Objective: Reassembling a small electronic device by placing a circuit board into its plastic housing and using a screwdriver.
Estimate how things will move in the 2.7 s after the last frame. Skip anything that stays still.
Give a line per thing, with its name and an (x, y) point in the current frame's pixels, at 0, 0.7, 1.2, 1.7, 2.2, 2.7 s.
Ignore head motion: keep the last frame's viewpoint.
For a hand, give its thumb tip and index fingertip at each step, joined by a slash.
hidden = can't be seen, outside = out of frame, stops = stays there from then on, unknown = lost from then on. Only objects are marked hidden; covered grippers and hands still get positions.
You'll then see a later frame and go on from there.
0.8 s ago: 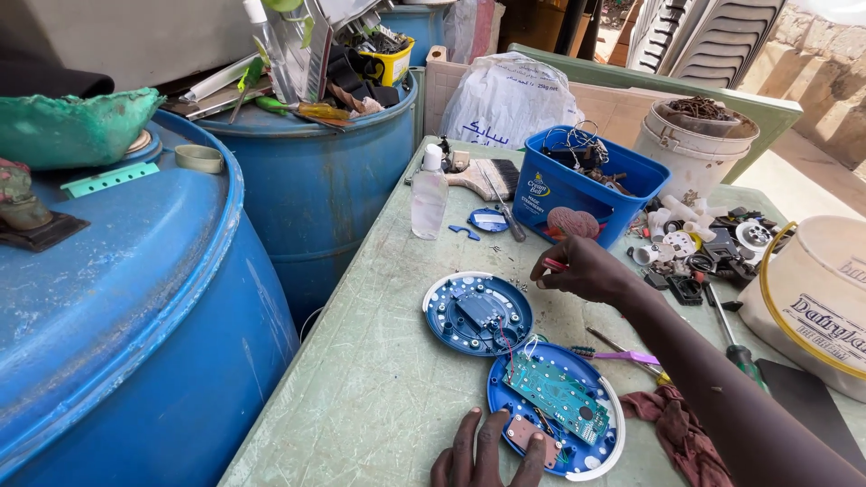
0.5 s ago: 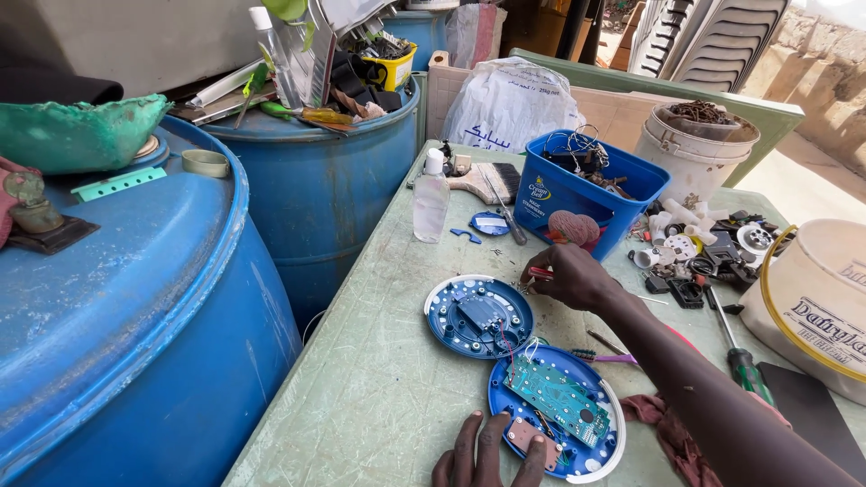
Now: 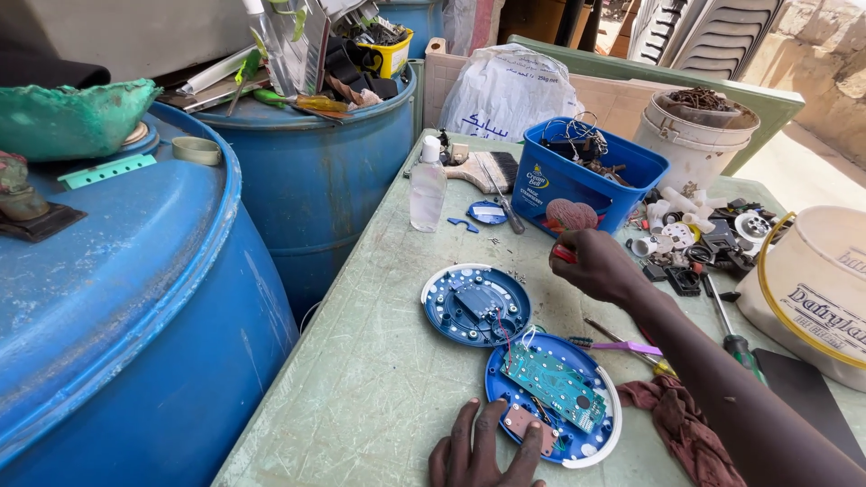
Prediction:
small red-handled screwdriver: (563, 253) (576, 446) (562, 440) (572, 441) (577, 451) (574, 453)
left hand: (549, 474)/(534, 414) outside/(539, 423) stops
right hand: (552, 260)/(556, 261) (558, 449)/(549, 449) (546, 450)/(549, 454) (544, 447)/(541, 453) (555, 452)/(546, 453) (553, 456)/(542, 452)

